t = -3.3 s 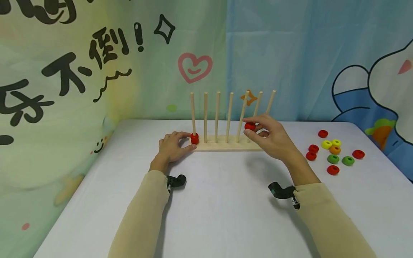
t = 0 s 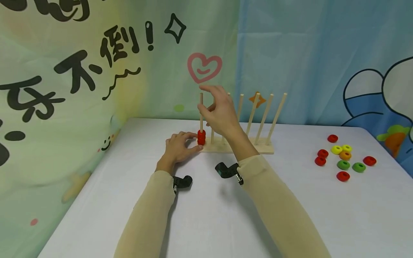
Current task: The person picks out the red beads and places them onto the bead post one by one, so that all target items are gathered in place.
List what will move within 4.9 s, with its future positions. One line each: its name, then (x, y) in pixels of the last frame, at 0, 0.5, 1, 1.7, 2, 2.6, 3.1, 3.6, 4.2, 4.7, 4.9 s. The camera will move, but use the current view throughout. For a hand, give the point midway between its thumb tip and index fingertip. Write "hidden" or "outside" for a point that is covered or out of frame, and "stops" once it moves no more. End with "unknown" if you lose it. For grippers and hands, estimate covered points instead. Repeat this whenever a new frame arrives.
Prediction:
right hand: (204, 97) (213, 110) (233, 125) (253, 138) (263, 139) (281, 144) (295, 147) (306, 150) (322, 151) (334, 154) (336, 157)

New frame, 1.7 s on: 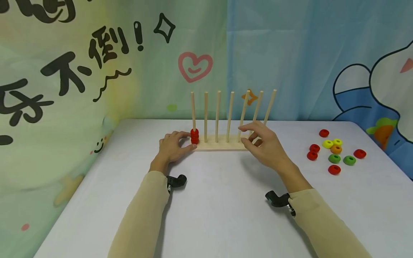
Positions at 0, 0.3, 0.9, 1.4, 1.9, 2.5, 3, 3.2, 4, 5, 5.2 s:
right hand: (245, 136) (255, 136) (272, 141) (286, 143) (297, 146) (313, 147) (324, 149) (326, 151) (329, 159) (328, 169) (327, 168)

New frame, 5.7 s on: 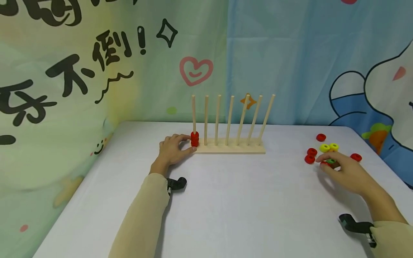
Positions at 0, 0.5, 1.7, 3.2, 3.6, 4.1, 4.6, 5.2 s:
red bead: (325, 164) (315, 160) (292, 146) (261, 134) (251, 132) (241, 131) (231, 128) (220, 125)
right hand: (318, 162) (311, 162) (287, 146) (259, 134) (251, 134) (240, 133) (230, 131) (221, 126)

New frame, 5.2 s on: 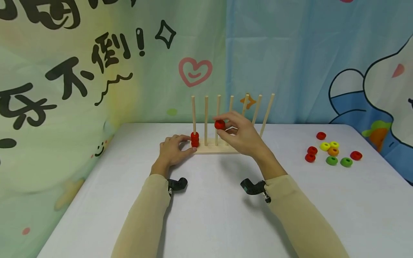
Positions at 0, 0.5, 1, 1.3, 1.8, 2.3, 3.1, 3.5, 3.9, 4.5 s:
red bead: (220, 125) (210, 119) (202, 105) (195, 99) (195, 94) (194, 131) stops
right hand: (220, 126) (212, 122) (205, 107) (198, 101) (195, 96) (196, 102) (214, 137) (231, 143) (240, 148) (259, 151)

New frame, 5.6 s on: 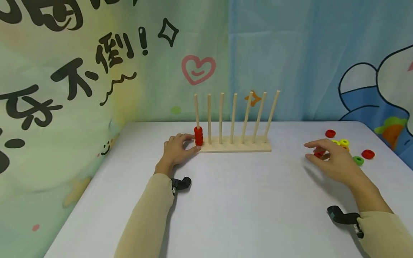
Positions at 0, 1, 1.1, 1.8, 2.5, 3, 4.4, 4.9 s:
red bead: (318, 156) (318, 156) (318, 156) (319, 162) (315, 161) (306, 156) (275, 146) (266, 143)
right hand: (307, 151) (322, 155) (321, 155) (315, 162) (311, 159) (302, 156) (274, 147) (266, 143)

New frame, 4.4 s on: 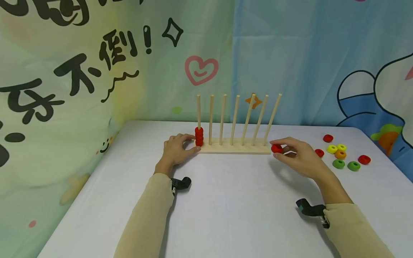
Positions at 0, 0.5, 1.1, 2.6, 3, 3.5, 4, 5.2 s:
red bead: (277, 148) (268, 145) (259, 139) (226, 127) (219, 122) (208, 109) (200, 94) (198, 102)
right hand: (274, 149) (267, 146) (257, 140) (227, 128) (220, 123) (211, 110) (202, 97) (200, 96)

